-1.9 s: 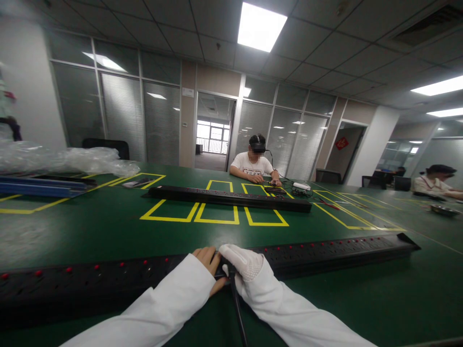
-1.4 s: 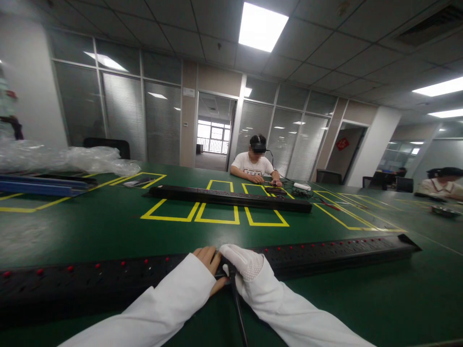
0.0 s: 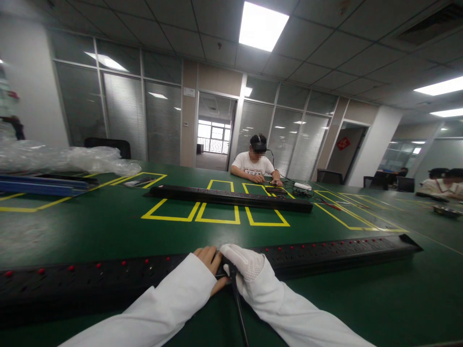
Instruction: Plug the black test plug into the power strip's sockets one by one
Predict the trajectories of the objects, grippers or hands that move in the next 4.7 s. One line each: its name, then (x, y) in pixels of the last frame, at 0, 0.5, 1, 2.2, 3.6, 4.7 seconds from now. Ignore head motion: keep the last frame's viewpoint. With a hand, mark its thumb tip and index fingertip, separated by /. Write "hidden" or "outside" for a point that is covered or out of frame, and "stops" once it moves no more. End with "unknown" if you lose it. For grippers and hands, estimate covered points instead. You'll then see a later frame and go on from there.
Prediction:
black test plug with cable: (230, 266) (230, 266) (230, 266) (230, 266) (231, 261) (249, 240)
right hand: (230, 266)/(221, 248) (230, 266)/(221, 248) (229, 267)/(221, 248) (229, 266)/(220, 248) (232, 264)/(223, 245) (247, 240)/(244, 229)

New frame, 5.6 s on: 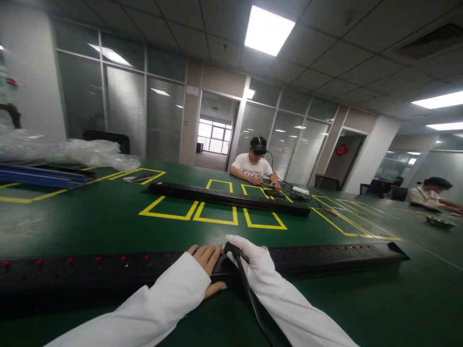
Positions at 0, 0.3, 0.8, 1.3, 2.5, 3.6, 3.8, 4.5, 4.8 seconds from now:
black test plug with cable: (232, 250) (232, 250) (231, 249) (234, 242) (230, 264) stops
right hand: (233, 252)/(227, 235) (232, 251)/(227, 236) (231, 252)/(226, 235) (231, 245)/(228, 234) (229, 263)/(224, 247) stops

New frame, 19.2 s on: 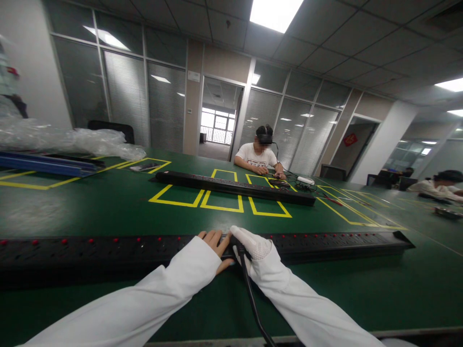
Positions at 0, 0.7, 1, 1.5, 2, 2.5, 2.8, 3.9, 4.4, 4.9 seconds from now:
black test plug with cable: (238, 244) (243, 233) (252, 225) (255, 234) (241, 245) (231, 252) stops
left hand: (229, 258)/(230, 232) (228, 258)/(231, 232) (229, 258)/(231, 232) (250, 260)/(241, 231) (232, 263)/(228, 233) (226, 263)/(223, 236) (225, 263)/(223, 234) (222, 262)/(219, 240) stops
right hand: (238, 249)/(232, 229) (242, 239)/(241, 227) (253, 228)/(251, 219) (255, 234)/(250, 222) (245, 247)/(235, 230) (230, 256)/(223, 240) (222, 248)/(226, 244) (223, 249)/(221, 238) (220, 249)/(223, 238) (221, 253)/(221, 239)

